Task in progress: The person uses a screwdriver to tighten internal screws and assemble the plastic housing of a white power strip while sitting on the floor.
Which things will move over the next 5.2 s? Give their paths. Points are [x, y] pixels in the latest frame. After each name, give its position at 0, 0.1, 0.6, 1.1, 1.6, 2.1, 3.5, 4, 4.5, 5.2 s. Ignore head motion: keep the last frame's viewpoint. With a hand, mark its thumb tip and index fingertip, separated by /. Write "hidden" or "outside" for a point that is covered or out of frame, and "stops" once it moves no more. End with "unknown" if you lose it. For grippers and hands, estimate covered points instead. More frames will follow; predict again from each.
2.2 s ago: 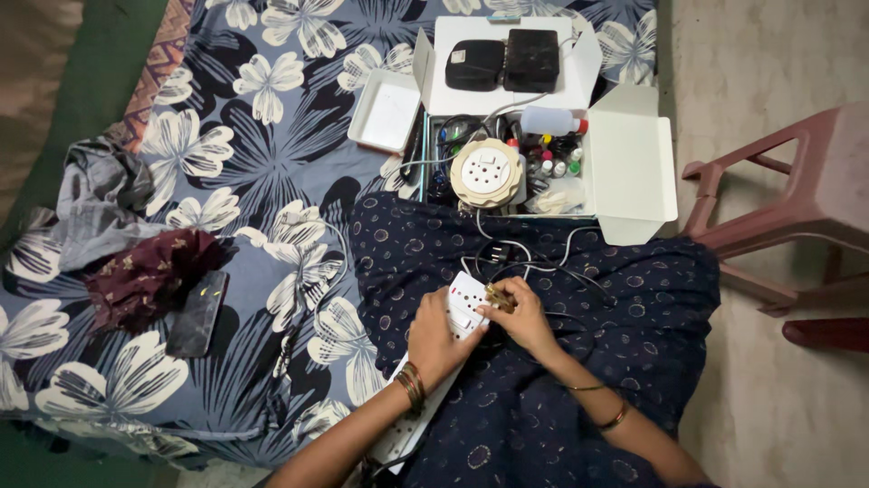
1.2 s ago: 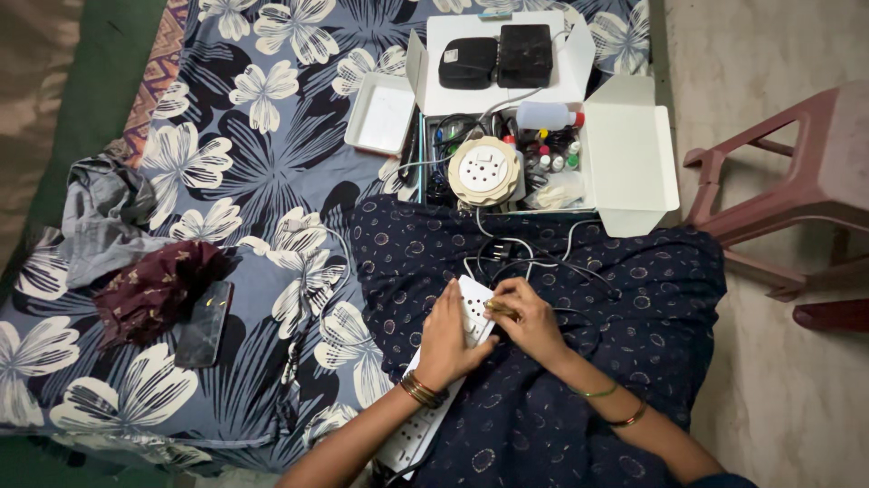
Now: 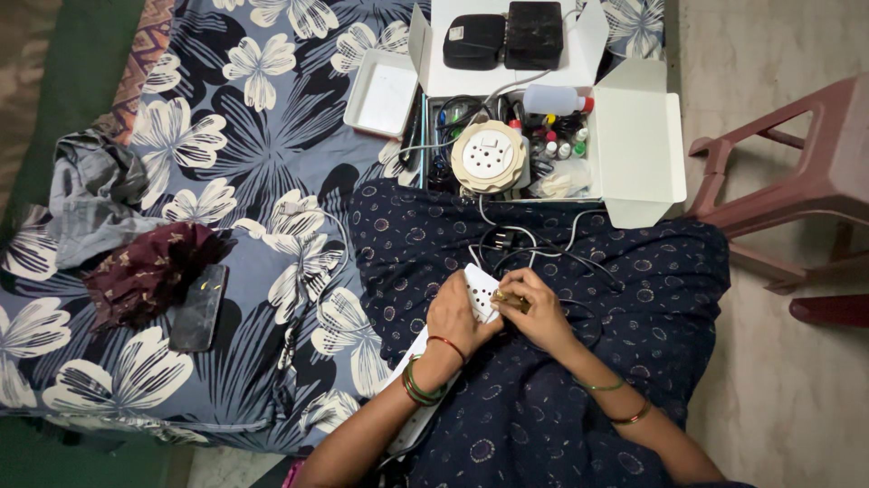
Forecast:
yellow-handled screwdriver: [509, 300] [509, 300] [522, 289] [541, 307] [537, 308] [537, 310] [534, 307] [538, 314] [532, 318] [516, 323]
right hand: [496, 305]/[500, 293] [494, 306]/[497, 294] [512, 292]/[511, 280] [537, 309]/[544, 295] [536, 310]/[545, 296] [536, 312]/[547, 298] [532, 308]/[543, 288] [542, 318]/[557, 298] [538, 321]/[548, 306] [522, 327]/[523, 316]

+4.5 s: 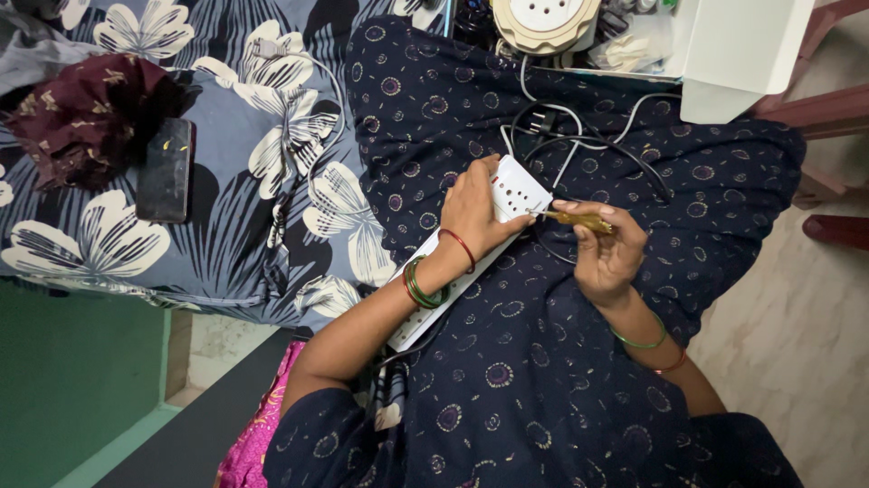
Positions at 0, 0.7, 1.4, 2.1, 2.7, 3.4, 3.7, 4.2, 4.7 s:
yellow-handled screwdriver: [573, 220] [552, 224] [576, 218] [570, 220] [570, 213] [572, 210] [566, 212] stops
left hand: [529, 221]/[494, 159] [528, 219]/[493, 161] [528, 219]/[493, 159] [527, 217]/[494, 158] [530, 210]/[496, 150] [532, 209]/[525, 197] [530, 207]/[526, 196] stops
right hand: [578, 223]/[600, 209] [557, 228]/[567, 218] [577, 224]/[599, 205] [574, 223]/[608, 200] [574, 219]/[602, 212] [572, 215]/[595, 195] [560, 217]/[584, 199] [564, 217]/[576, 200] [563, 215]/[572, 196]

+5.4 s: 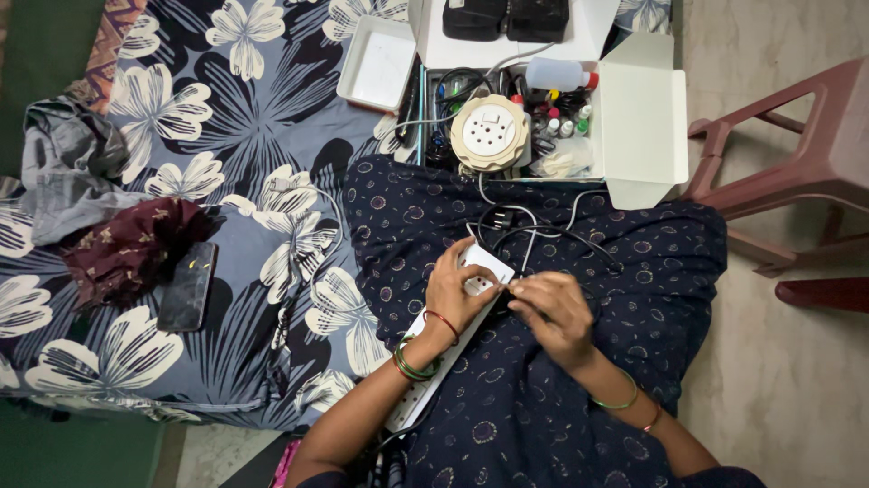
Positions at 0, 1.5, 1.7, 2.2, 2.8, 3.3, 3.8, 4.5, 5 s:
right hand: [513, 300]/[518, 289] [521, 287]/[520, 264] [523, 290]/[513, 272] [521, 286]/[518, 277] [509, 302]/[512, 292] [523, 291]/[514, 280] [517, 292]/[522, 278] [530, 289]/[520, 271] [515, 297]/[519, 279]

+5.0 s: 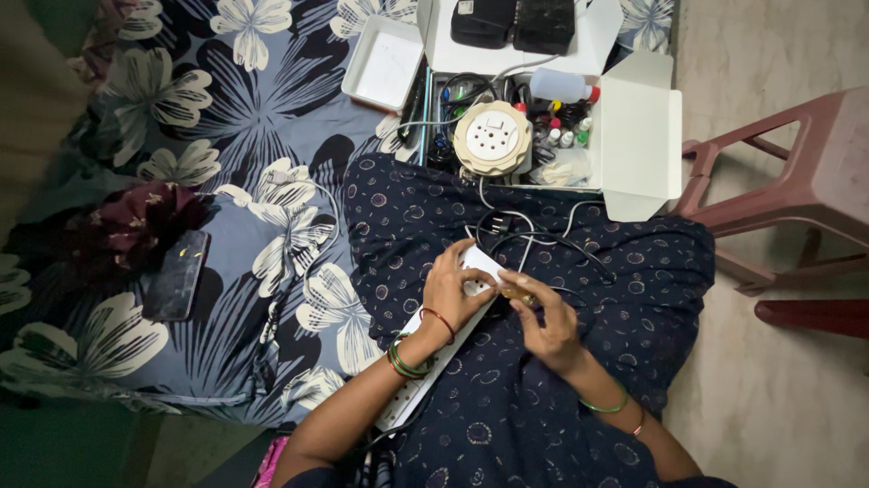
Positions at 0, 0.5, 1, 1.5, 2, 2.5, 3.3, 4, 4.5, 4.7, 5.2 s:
white power strip: [440, 339] [441, 344] [439, 350] [442, 348] [445, 346] [449, 348] stops
yellow-handled screwdriver: [517, 294] [564, 291] [526, 307] [539, 303] [542, 303] [542, 313] [526, 318] [536, 316] [558, 317] [543, 308] [549, 310]
left hand: [493, 292]/[492, 284] [496, 301]/[484, 271] [498, 305]/[479, 259] [499, 312]/[488, 275] [501, 320]/[492, 278] [494, 343]/[497, 282] stops
right hand: [512, 297]/[517, 279] [581, 276]/[592, 253] [503, 299]/[499, 291] [513, 297]/[512, 295] [516, 300]/[514, 297] [514, 306]/[515, 300] [503, 310]/[503, 302] [507, 309]/[505, 302] [531, 316]/[538, 289] [543, 320]/[540, 303] [561, 316]/[568, 302]

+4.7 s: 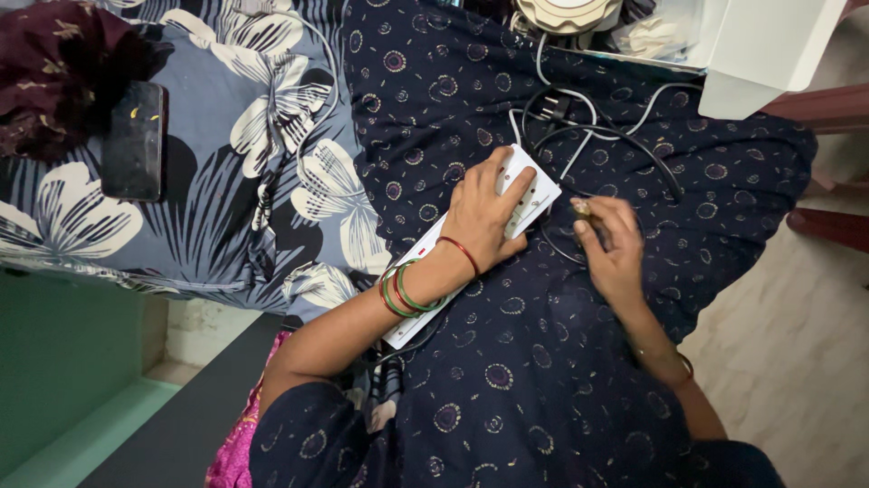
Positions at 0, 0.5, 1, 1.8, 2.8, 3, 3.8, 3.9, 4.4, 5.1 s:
yellow-handled screwdriver: [581, 209] [600, 222] [593, 224] [577, 217] [580, 216] [587, 219] [573, 218] [569, 212] [576, 219] [561, 204]
right hand: [577, 222]/[580, 202] [614, 230]/[629, 216] [605, 230]/[617, 213] [581, 239]/[604, 219] [569, 210]/[611, 197] [578, 215]/[634, 200] [564, 229]/[594, 220] [577, 219]/[594, 214] [570, 221]/[603, 206] [560, 205]/[556, 191]

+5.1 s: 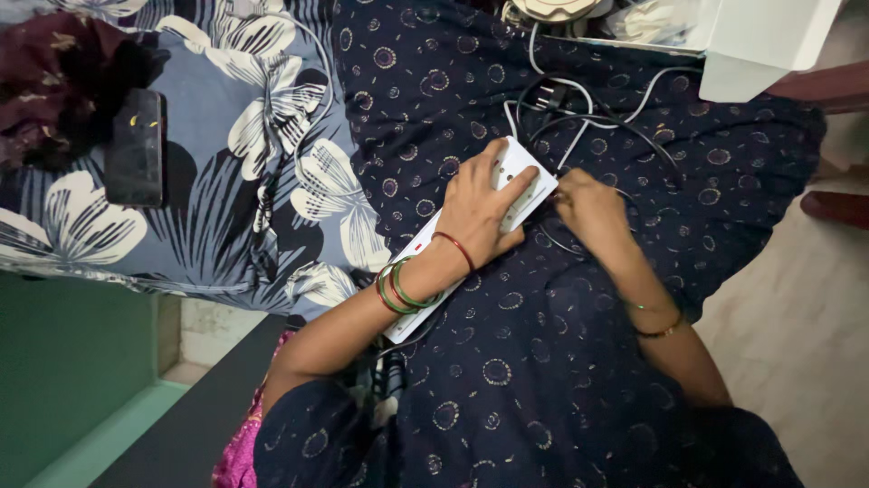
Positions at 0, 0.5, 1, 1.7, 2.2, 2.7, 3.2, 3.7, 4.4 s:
yellow-handled screwdriver: [558, 198] [557, 195] [570, 212] [551, 222] [568, 212] [560, 218] [567, 211] [570, 207] [576, 209]
left hand: [515, 234]/[537, 170] [514, 236]/[536, 173] [516, 232]/[536, 168] [518, 230]/[528, 163] [522, 212]/[491, 146] stops
right hand: [557, 199]/[553, 185] [550, 192]/[552, 183] [539, 200]/[542, 189] [547, 208]/[532, 193] [532, 199]/[535, 189] [543, 203]/[529, 192] [535, 198]/[532, 190] [528, 201]/[537, 190] [536, 202]/[541, 180]

